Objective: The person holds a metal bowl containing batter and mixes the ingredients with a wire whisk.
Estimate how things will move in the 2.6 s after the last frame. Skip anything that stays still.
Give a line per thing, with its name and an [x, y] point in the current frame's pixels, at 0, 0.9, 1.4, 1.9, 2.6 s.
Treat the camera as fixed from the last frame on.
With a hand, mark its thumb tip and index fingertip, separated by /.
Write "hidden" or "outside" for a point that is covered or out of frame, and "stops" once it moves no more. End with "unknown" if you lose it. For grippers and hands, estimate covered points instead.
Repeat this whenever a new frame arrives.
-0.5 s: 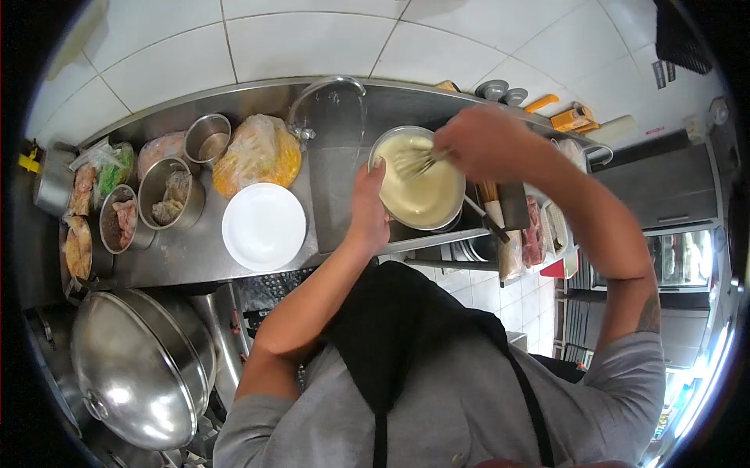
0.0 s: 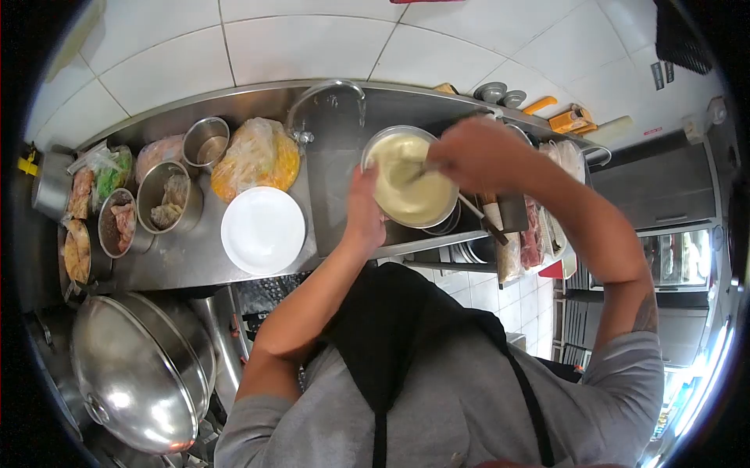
wire whisk: [422, 167] [435, 159] [432, 159] [438, 166] [441, 184]
right hand: [446, 167]/[445, 163] [458, 160]/[460, 156] [459, 164]/[457, 156] [455, 182]/[453, 171] [473, 186]/[468, 172]

